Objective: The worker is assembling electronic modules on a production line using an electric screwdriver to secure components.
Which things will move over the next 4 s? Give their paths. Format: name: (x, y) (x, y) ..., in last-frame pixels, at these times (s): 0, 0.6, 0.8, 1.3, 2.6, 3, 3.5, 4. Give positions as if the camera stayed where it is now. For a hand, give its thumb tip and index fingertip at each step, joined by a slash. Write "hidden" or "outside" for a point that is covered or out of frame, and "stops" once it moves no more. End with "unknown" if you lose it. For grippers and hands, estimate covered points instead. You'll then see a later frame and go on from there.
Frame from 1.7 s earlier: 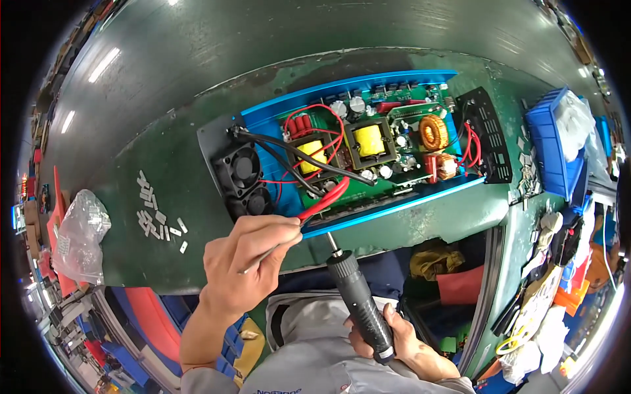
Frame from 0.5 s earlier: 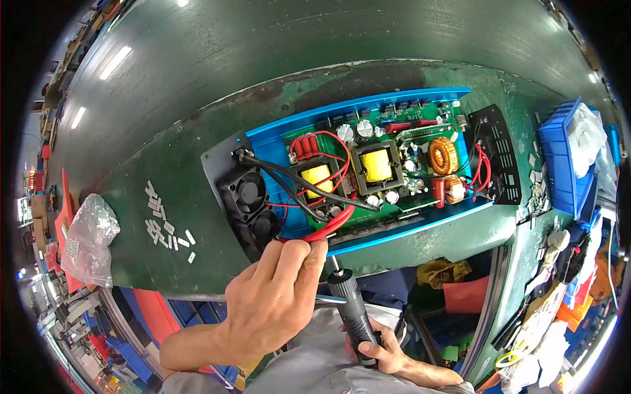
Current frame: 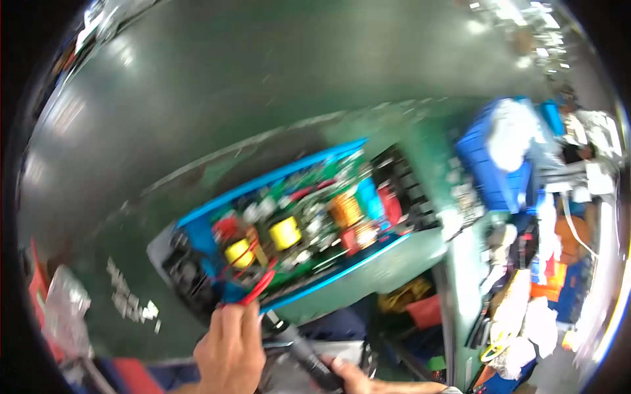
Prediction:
black electric screwdriver: (306, 355) (336, 323) (316, 324) (323, 326) (410, 287) (401, 289) (395, 286) (393, 291)
metal tweezers: hidden hidden hidden hidden (291, 279) (271, 296) (253, 303) (251, 318)
left hand: (253, 320)/(255, 301) (277, 310)/(276, 289) (271, 313)/(269, 295) (265, 302)/(262, 292) (289, 294)/(279, 288) (275, 303)/(269, 297) (261, 305)/(256, 296) (261, 308)/(258, 300)
right hand: (334, 359)/(309, 364) (353, 336)/(331, 343) (342, 343)/(326, 357) (346, 337)/(323, 339) (394, 302)/(389, 293) (386, 312)/(382, 293) (378, 309)/(375, 292) (371, 309)/(374, 302)

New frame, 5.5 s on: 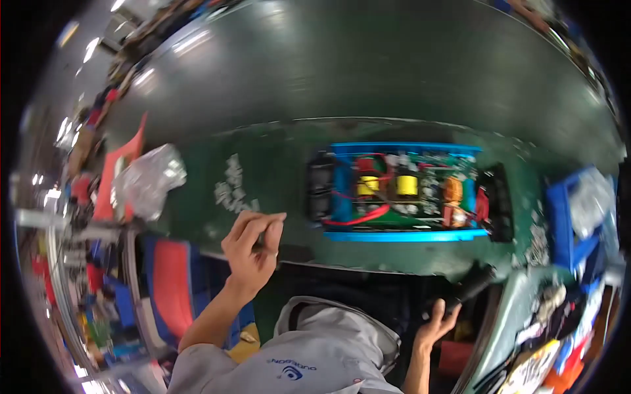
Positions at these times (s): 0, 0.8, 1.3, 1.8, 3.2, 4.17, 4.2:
black electric screwdriver: (461, 292) (461, 285) (449, 305) (385, 297) (384, 309) stops
left hand: (277, 226)/(277, 219) (231, 175)/(230, 163) (220, 172)/(220, 172) (330, 195)/(342, 182) (375, 228)/(380, 222) (372, 242)/(387, 226) (371, 241)/(384, 225)
right hand: (437, 301)/(448, 291) (442, 296)/(455, 283) (422, 315)/(434, 302) (363, 323)/(381, 304) (410, 315)/(372, 315) (408, 314)/(363, 313) (405, 313)/(359, 312)

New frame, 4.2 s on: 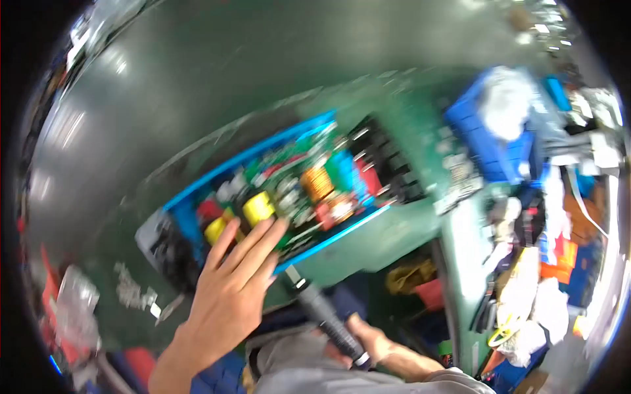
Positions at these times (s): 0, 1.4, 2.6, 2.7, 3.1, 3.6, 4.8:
black electric screwdriver: (328, 320) (295, 357) (323, 324) (324, 323) (316, 322) (304, 332) (298, 320)
small metal clamp strip: hidden (139, 295) (250, 253) (248, 254) (257, 262) hidden hidden
left hand: (266, 280)/(270, 259) (146, 308)/(139, 298) (237, 263)/(237, 254) (238, 263)/(236, 255) (242, 269)/(239, 263) (243, 258)/(237, 255) (255, 286)/(248, 265)
right hand: (351, 312)/(309, 330) (347, 321)/(339, 298) (331, 325)/(319, 312) (332, 324)/(318, 312) (333, 318)/(315, 307) (328, 314)/(286, 335) (336, 312)/(296, 332)

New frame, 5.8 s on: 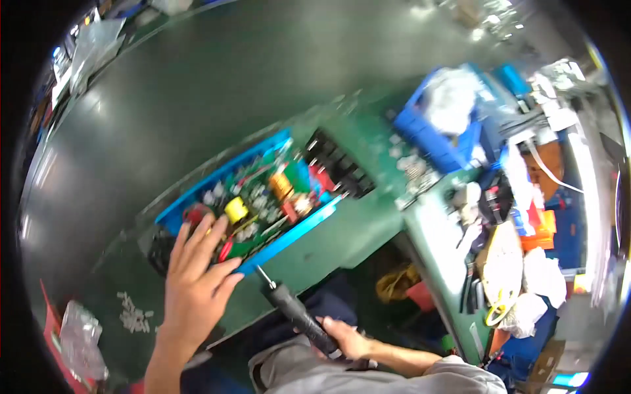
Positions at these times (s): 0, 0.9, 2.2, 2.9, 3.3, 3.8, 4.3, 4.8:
blue open electronic module with wired end panels: (251, 209) (253, 209) (284, 241) (265, 234) (271, 234) (264, 231) (259, 232) (257, 231)
black electric screwdriver: (301, 317) (397, 224) (394, 177) stops
left hand: (229, 278)/(227, 257) (232, 172)/(210, 184) (229, 254)/(211, 227) (252, 275)/(213, 269) (273, 285)/(233, 291) (260, 280)/(222, 295) (263, 278)/(226, 294) (180, 327)/(164, 320)
right hand: (324, 317)/(297, 333) (392, 234)/(396, 215) (381, 288)/(373, 283) (362, 202)/(372, 163) (358, 190)/(360, 153) (339, 181)/(343, 146) (343, 179)/(349, 147) (285, 276)/(266, 264)

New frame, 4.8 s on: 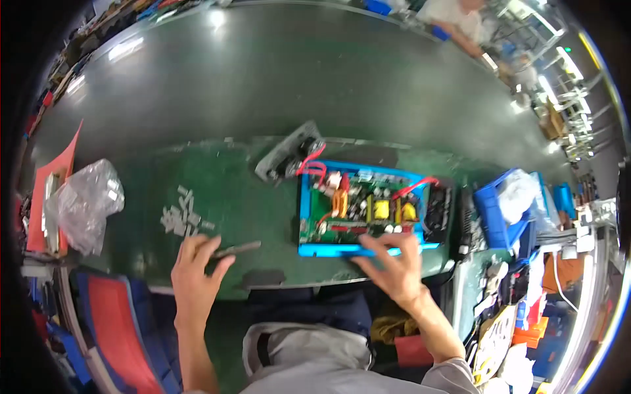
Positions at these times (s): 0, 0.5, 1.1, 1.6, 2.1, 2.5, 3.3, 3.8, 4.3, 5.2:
black electric screwdriver: (466, 220) (466, 220) (466, 220) (466, 220) (466, 220) (466, 220) (466, 220) (466, 220) (466, 220) (415, 296)
metal tweezers: (235, 250) (216, 243) (170, 250) (177, 251) (170, 253) (167, 249) (354, 241) (359, 247) (343, 232) (370, 234)
small metal clamp strip: hidden hidden (212, 227) hidden hidden hidden (381, 255) (385, 267) (363, 245) hidden
left hand: (225, 259)/(214, 244) (209, 253)/(203, 248) (189, 246)/(183, 239) (181, 247)/(180, 241) (175, 247)/(172, 242) (167, 241)/(164, 236) (350, 247)/(345, 236) (358, 254)/(353, 241) (348, 241)/(345, 233) (356, 237)/(364, 230)
right hand: (359, 259)/(362, 239) (346, 248)/(344, 239) (224, 237)/(219, 229) (267, 262)/(254, 255) (412, 255)/(413, 253) (419, 265)/(443, 248) (384, 259)/(380, 255) (389, 271)/(387, 262) (441, 251)/(447, 240) (390, 321)/(401, 309)

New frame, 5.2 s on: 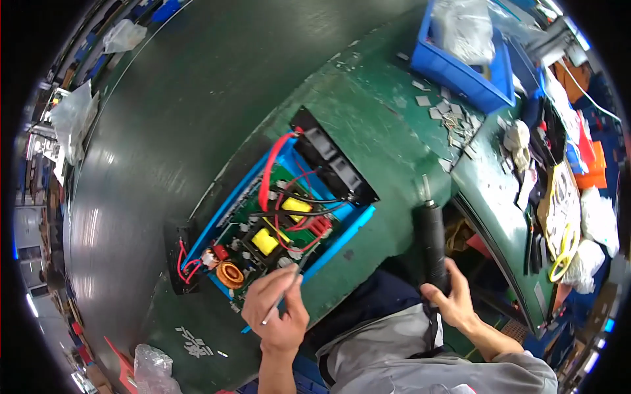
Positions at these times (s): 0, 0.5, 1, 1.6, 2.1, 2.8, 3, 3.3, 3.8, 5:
black electric screwdriver: (432, 248) (359, 304) (359, 307) (352, 301) (380, 304) (378, 298) (375, 291) (371, 296) (378, 302) (387, 305)
metal tweezers: (281, 294) (258, 290) (244, 291) (238, 292) (280, 291) (269, 294) (281, 290) (271, 300) (314, 285) (327, 289)
left hand: (293, 276)/(285, 276) (269, 279)/(264, 276) (250, 279)/(245, 275) (251, 278)/(248, 275) (288, 280)/(283, 278) (293, 273)/(291, 273) (298, 279)/(296, 272) (291, 279)/(290, 276) (311, 282)/(304, 265) (317, 277)/(312, 254)
right hand: (420, 291)/(429, 264) (377, 331)/(372, 305) (387, 314)/(370, 309) (384, 309)/(362, 308) (399, 288)/(367, 324) (402, 291)/(375, 311) (400, 289)/(377, 297) (387, 309)/(374, 309) (393, 318)/(388, 324) (409, 290)/(376, 325)

